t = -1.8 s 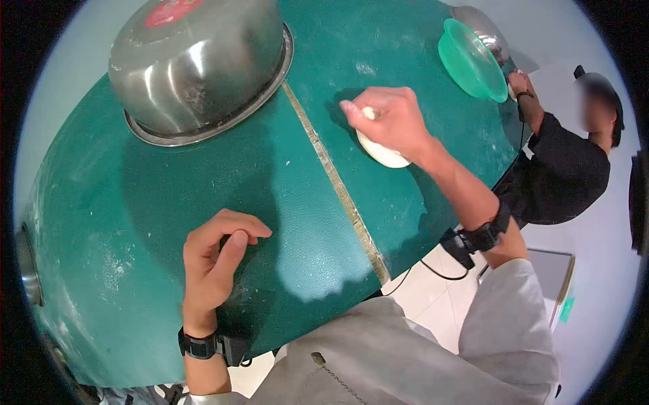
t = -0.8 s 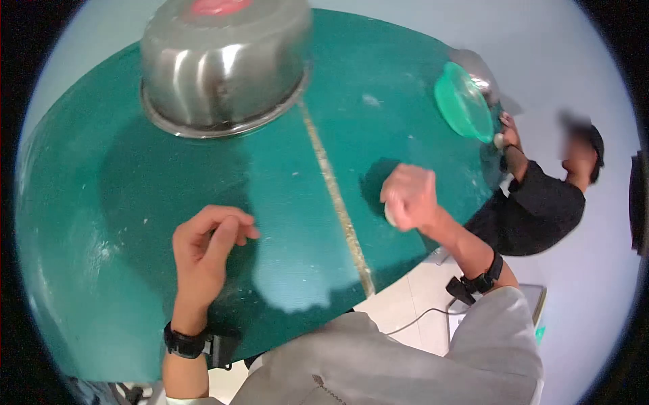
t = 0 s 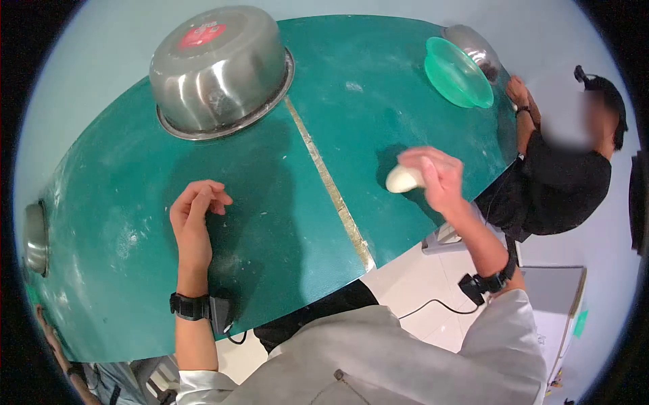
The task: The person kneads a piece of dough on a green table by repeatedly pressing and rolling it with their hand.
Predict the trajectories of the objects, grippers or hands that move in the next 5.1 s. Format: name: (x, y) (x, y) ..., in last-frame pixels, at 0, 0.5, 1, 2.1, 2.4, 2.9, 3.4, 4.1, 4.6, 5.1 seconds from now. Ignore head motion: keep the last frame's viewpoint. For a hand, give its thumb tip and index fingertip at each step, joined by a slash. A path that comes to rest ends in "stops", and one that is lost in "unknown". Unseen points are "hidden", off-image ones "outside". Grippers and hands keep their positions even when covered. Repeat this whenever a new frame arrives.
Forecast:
piece of white dough: (405, 177) (375, 160) (385, 171) (388, 168) (400, 173) (373, 150) (388, 156) (363, 144) (381, 158) (366, 150)
left hand: (203, 185)/(219, 187) (222, 188)/(237, 191) (214, 188)/(229, 191) (218, 189)/(231, 192) (225, 192)/(238, 195) (239, 196)/(242, 193) (239, 200)/(244, 197) (240, 198)/(246, 196) (238, 201)/(244, 199) (245, 208)/(251, 204)
right hand: (418, 161)/(406, 163) (362, 137)/(375, 145) (386, 167)/(379, 156) (382, 183)/(371, 157) (401, 159)/(390, 153) (329, 105)/(336, 101) (382, 104)/(372, 130) (333, 116)/(330, 102) (373, 128)/(368, 142) (356, 132)/(361, 135)

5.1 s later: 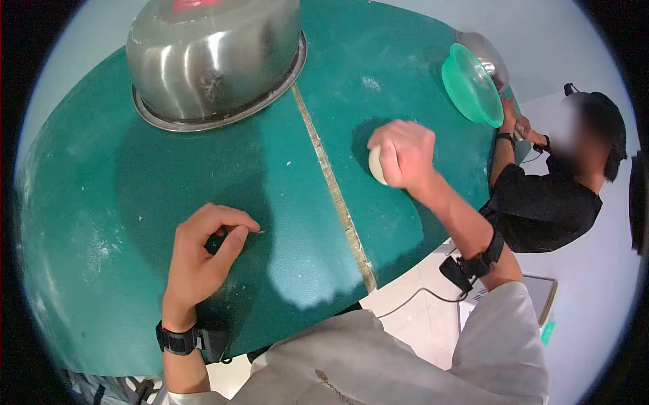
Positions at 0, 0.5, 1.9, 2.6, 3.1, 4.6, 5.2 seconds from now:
piece of white dough: (383, 164) (378, 150) (417, 177) (389, 166) (412, 220) (389, 205) (370, 150)
right hand: (376, 142)/(379, 146) (368, 118)/(360, 117) (414, 153)/(397, 137) (351, 106)/(356, 108) (424, 201)/(415, 200) (379, 178)/(388, 188) (346, 114)/(351, 101)

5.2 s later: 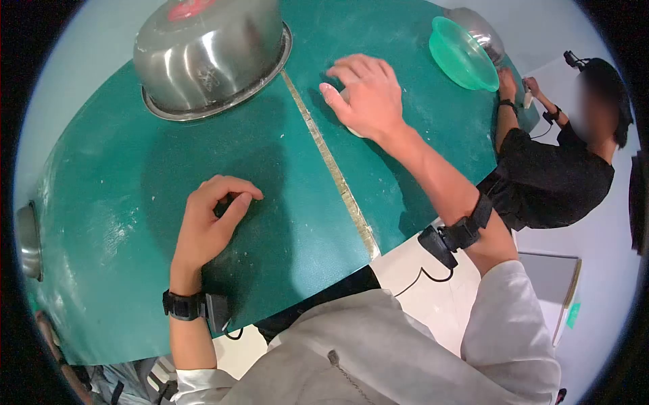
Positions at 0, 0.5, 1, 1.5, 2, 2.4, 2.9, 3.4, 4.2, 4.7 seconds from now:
piece of white dough: (357, 116) (366, 128) (349, 99) (371, 105) (395, 131) (367, 107) (398, 128) (376, 128) (387, 140) (367, 110)
right hand: (328, 86)/(333, 75) (358, 120)/(359, 114) (332, 90)/(336, 86) (346, 103)/(359, 82) (378, 116)/(385, 126) (315, 68)/(342, 81) (370, 92)/(366, 106) (348, 91)/(364, 101) (379, 117)/(386, 125) (336, 80)/(355, 88)

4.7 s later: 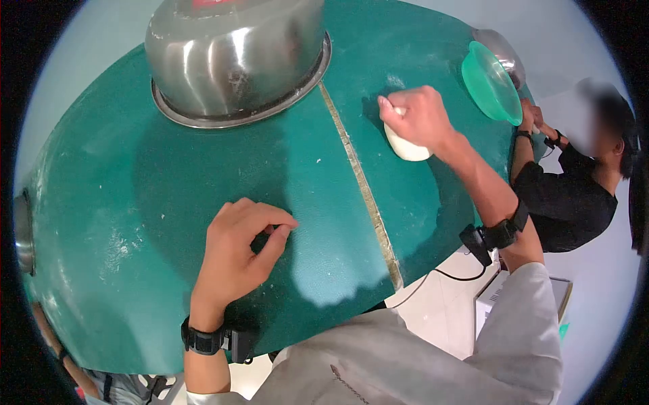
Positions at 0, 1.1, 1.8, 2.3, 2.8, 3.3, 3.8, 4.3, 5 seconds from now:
piece of white dough: (407, 139) (406, 151) (419, 151) (396, 143) (407, 144) (400, 156) (385, 114) (430, 172) (396, 135)
right hand: (379, 103)/(395, 113) (398, 133)/(401, 135) (417, 130)/(403, 129) (383, 127)/(390, 129) (412, 118)/(405, 116) (395, 146)/(394, 137) (371, 112)/(373, 84) (441, 137)/(417, 140) (363, 97)/(374, 98)

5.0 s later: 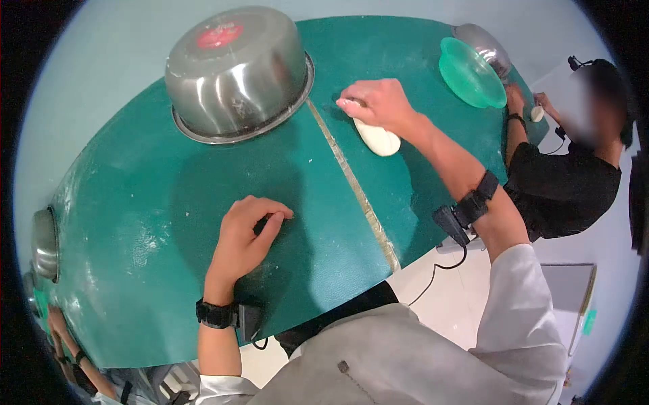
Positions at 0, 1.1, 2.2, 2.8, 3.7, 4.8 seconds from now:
piece of white dough: (375, 133) (384, 150) (381, 154) (405, 172) (387, 146) (379, 137)
right hand: (341, 105)/(353, 105) (342, 100)/(358, 111) (356, 122)/(371, 131) (401, 155)/(405, 157) (386, 128)/(383, 124) (377, 119)/(367, 117)

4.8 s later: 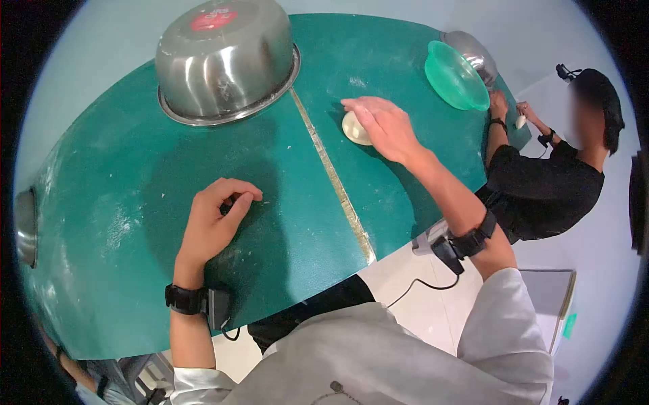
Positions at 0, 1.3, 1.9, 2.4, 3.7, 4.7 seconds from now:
piece of white dough: (359, 128) (386, 122) (371, 139) (391, 145) (370, 145) (371, 142)
right hand: (358, 109)/(348, 108) (376, 136)/(371, 105) (328, 102)/(349, 110) (368, 107)/(364, 110) (324, 133)/(307, 115) (330, 106)/(301, 94)

